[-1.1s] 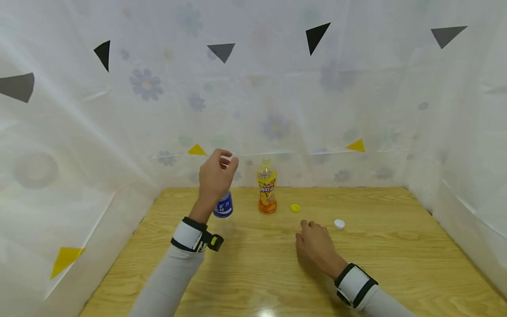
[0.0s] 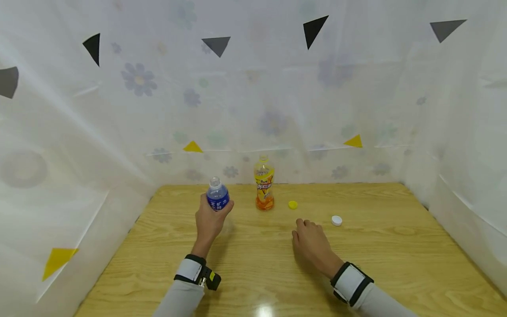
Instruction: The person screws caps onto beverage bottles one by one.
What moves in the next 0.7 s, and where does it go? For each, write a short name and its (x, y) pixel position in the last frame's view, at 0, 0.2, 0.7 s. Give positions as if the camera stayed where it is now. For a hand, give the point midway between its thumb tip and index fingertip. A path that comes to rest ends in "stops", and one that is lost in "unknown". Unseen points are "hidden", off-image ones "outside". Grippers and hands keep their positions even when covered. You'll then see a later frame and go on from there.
clear bottle with blue label: (219, 204) (219, 204) (236, 200)
left hand: (224, 197) (224, 197) (243, 194)

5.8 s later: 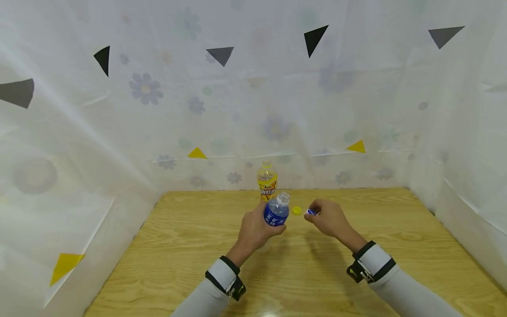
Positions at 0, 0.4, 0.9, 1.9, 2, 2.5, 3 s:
white bottle cap with blue logo: (311, 212) (299, 191) (289, 193) stops
right hand: (309, 215) (298, 193) (288, 193) (285, 195) stops

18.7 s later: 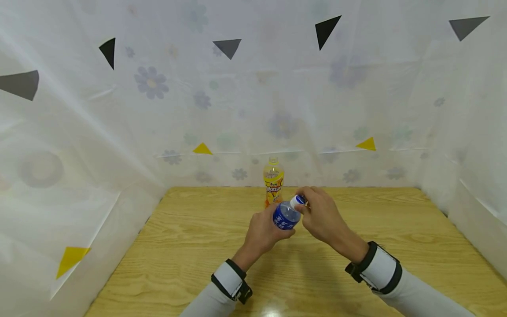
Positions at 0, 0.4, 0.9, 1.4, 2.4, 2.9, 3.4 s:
clear bottle with blue label: (284, 220) (284, 220) (284, 220) (282, 219) (283, 220) (283, 220) (277, 211)
white bottle cap with blue logo: (299, 201) (299, 200) (299, 200) (297, 199) (297, 200) (298, 200) (290, 191)
left hand: (292, 218) (292, 218) (292, 219) (290, 217) (290, 218) (290, 219) (284, 209)

